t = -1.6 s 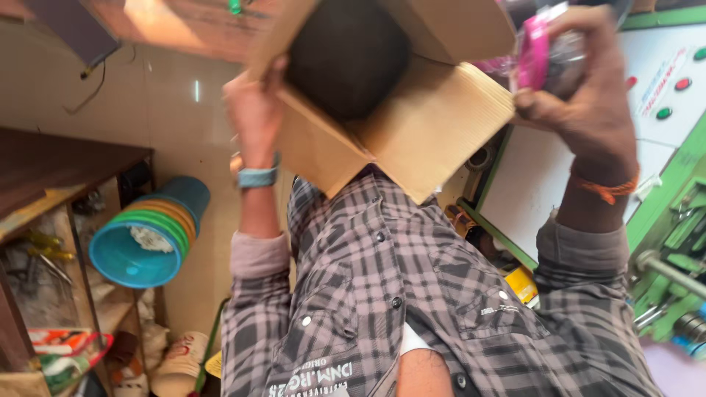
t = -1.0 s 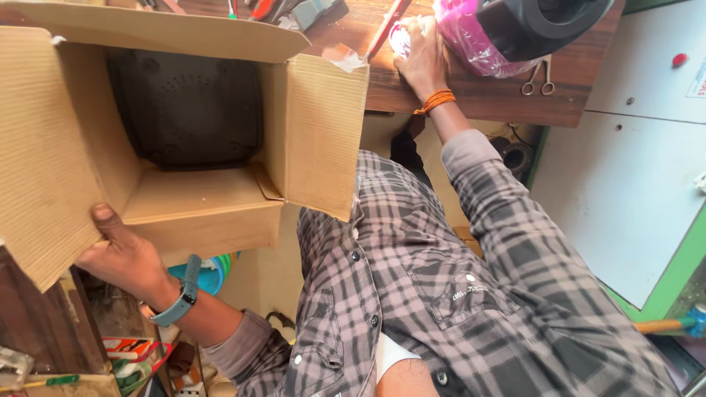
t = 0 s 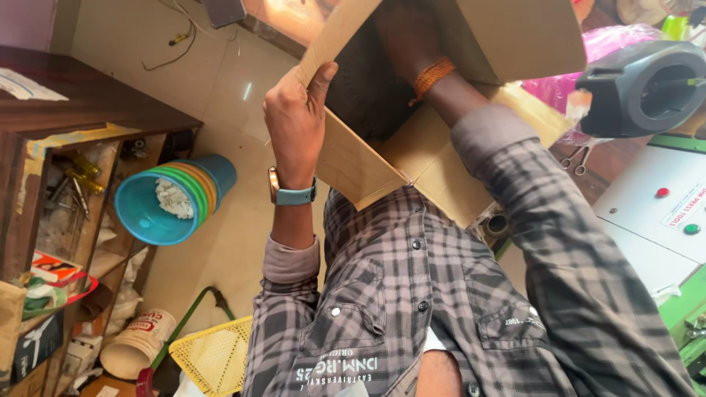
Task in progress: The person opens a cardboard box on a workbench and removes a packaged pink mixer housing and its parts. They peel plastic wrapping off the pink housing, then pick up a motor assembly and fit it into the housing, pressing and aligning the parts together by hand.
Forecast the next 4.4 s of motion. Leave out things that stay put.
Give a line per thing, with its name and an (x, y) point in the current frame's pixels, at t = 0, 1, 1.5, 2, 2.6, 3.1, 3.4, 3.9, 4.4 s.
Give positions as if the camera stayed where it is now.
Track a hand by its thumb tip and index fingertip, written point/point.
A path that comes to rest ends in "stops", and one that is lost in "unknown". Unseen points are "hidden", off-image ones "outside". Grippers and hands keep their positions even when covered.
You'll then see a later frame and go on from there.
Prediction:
cardboard box: (414, 94) (454, 107) (476, 97) (384, 72) (162, 83) (61, 272) (121, 326) outside outside
black vented base plate: (370, 83) (406, 113) (415, 103) (432, 69) (482, 56) (518, 18) stops
left hand: (335, 65)/(322, 70) (373, 100)/(369, 73) (390, 122)/(391, 95) (303, 91)/(289, 101) (77, 190)/(93, 202) (127, 345)/(131, 338) (172, 381)/(194, 342) (24, 297)/(54, 270) (137, 197)/(151, 191)
right hand: (392, 28)/(390, 28) (423, 78)/(443, 34) (424, 50)/(433, 18) (500, 118)/(523, 94) (487, 98)/(496, 88) (508, 89)/(534, 76) (466, 96)/(468, 87) (433, 114)/(434, 104) (410, 215)/(409, 207)

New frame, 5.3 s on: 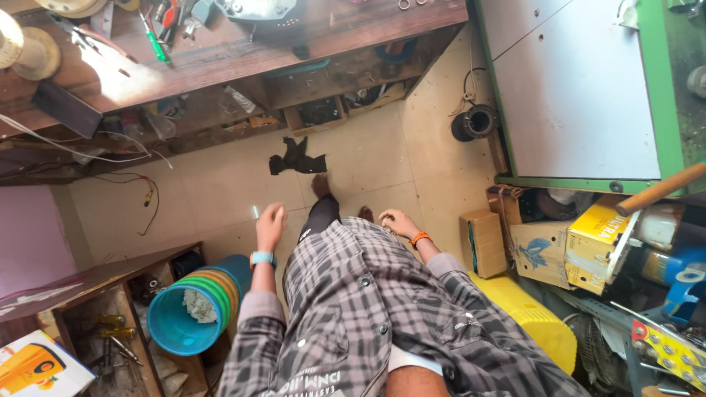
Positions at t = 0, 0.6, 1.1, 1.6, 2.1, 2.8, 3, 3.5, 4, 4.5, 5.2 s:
black mixer top cover: outside outside outside outside (221, 77) (188, 31) stops
pink mixer housing: outside outside outside outside outside outside outside outside outside (375, 20) (444, 12)
clear plastic bag: outside outside outside outside outside outside outside outside outside (372, 38) (429, 20)
left hand: (285, 200)/(284, 196) (303, 0)/outside outside (232, 15)/outside (250, 110)/(222, 102) (248, 49)/(233, 34) outside outside outside outside outside
right hand: (374, 216)/(368, 213) (446, 131)/(442, 126) (444, 30)/(439, 28) outside outside outside outside outside outside outside outside

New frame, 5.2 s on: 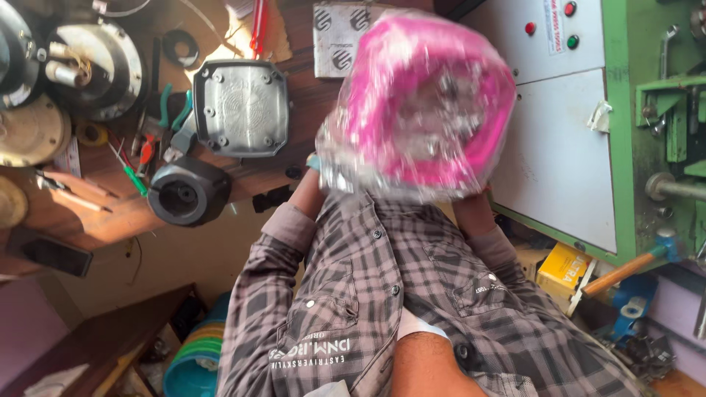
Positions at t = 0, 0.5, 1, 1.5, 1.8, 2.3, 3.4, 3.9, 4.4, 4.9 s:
pink mixer housing: (428, 105) (456, 84) (529, 87) (510, 82) (533, 74) (426, 45) (419, 115) (607, 161) (664, 284) (423, 119)
clear plastic bag: (414, 116) (451, 90) (491, 82) (487, 141) (511, 152) (461, 85) (427, 129) (439, 102) (521, 186) (509, 152)
left hand: (359, 108)/(369, 107) (387, 122)/(398, 91) (294, 139)/(271, 116) (339, 236)/(335, 238) (308, 233)/(337, 209) (352, 122)/(336, 66) (363, 165)/(361, 139) (294, 74)/(309, 65) (456, 216)/(453, 207) (369, 153)/(354, 100)
right hand: (481, 119)/(449, 99) (521, 124)/(497, 100) (576, 148)/(569, 114) (514, 121)/(519, 110) (517, 114)/(504, 102) (404, 168)/(422, 151) (477, 97)/(459, 78) (609, 178)/(609, 156) (656, 245)/(651, 223) (473, 93)/(455, 89)

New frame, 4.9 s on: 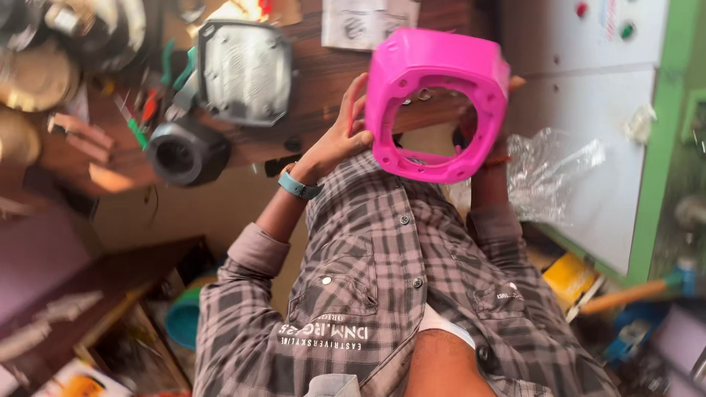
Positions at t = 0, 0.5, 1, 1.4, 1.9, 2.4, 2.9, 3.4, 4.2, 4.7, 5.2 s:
pink mixer housing: (436, 105) (355, 100) (360, 75) stops
steel scissors: (414, 59) (418, 52) (422, 43) (437, 57) (438, 65) stops
left hand: (373, 135)/(367, 75) (344, 134)/(306, 108) (320, 97)/(292, 85) (297, 118)/(303, 116) (278, 113)/(284, 110) (275, 108)/(280, 107) (295, 95)/(293, 89) (291, 118)/(294, 113) (289, 107)/(292, 102) (303, 113)/(305, 108) (293, 131)/(294, 126)
right hand: (499, 80)/(480, 74) (399, 41)/(386, 43) (407, 68)/(417, 39) (431, 86)/(431, 67) (427, 90)/(440, 65) (426, 88)/(441, 71) (455, 60)/(452, 64) outside outside outside unknown

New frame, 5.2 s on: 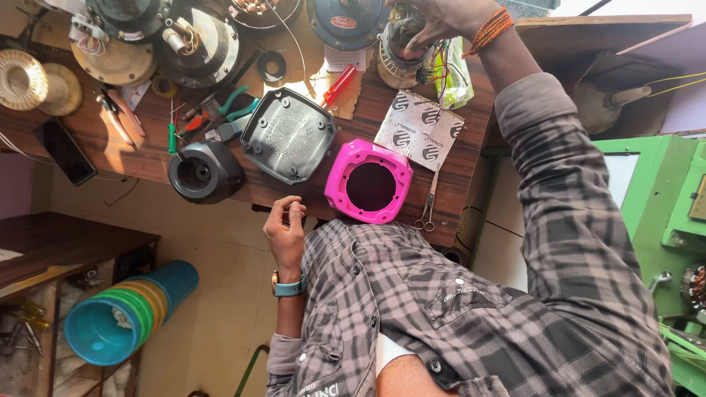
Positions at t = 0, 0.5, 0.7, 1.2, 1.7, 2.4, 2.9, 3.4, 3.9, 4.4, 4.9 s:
pink mixer housing: (368, 182) (368, 182) (368, 182) (368, 182) (368, 182) (368, 182) (368, 182) (368, 182) (374, 167) (368, 221) (365, 215)
wired mixer motor assembly: (406, 46) (406, 46) (406, 46) (388, 56) (391, 57) (316, 134) (293, 219) (278, 216) (287, 220) (329, 244) (317, 224)
power cord in green and white packet: (452, 75) (452, 75) (452, 75) (445, 57) (454, 48) (507, 107) (375, 170) (383, 163) stops
left hand: (296, 202)/(299, 198) (301, 174)/(304, 171) (319, 127)/(320, 125) (412, 81)/outside (429, 61)/outside (340, 154)/(303, 94) (303, 241)/(271, 206) (289, 220)/(289, 194) (297, 227)/(291, 205) (325, 257)/(312, 220) (329, 248)/(303, 202)

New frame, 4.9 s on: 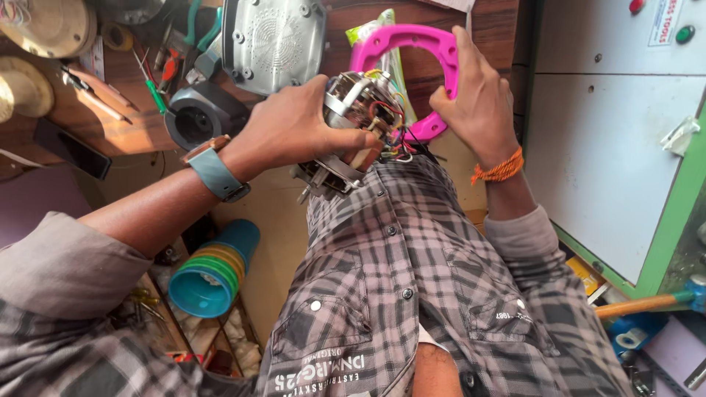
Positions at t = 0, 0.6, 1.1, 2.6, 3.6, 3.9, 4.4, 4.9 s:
pink mixer housing: (406, 83) (416, 31) stops
wired mixer motor assembly: (347, 132) (358, 95) (332, 76) (319, 88) (307, 94) (296, 103) (292, 110) (297, 110)
left hand: (372, 144)/(324, 105) (386, 91)/(353, 77) (356, 71)/(306, 62) (335, 90)/(284, 67) (327, 84)/(304, 87) (315, 93)/(282, 97) (314, 110)/(273, 107) (333, 111)/(286, 101)
right hand: (440, 89)/(459, 23) (415, 111)/(424, 77) (409, 41)/(419, 27) (378, 89)/(371, 60) (337, 65)/(337, 55) (324, 89)/(321, 69) (357, 90)/(357, 71) (376, 97)/(377, 85)

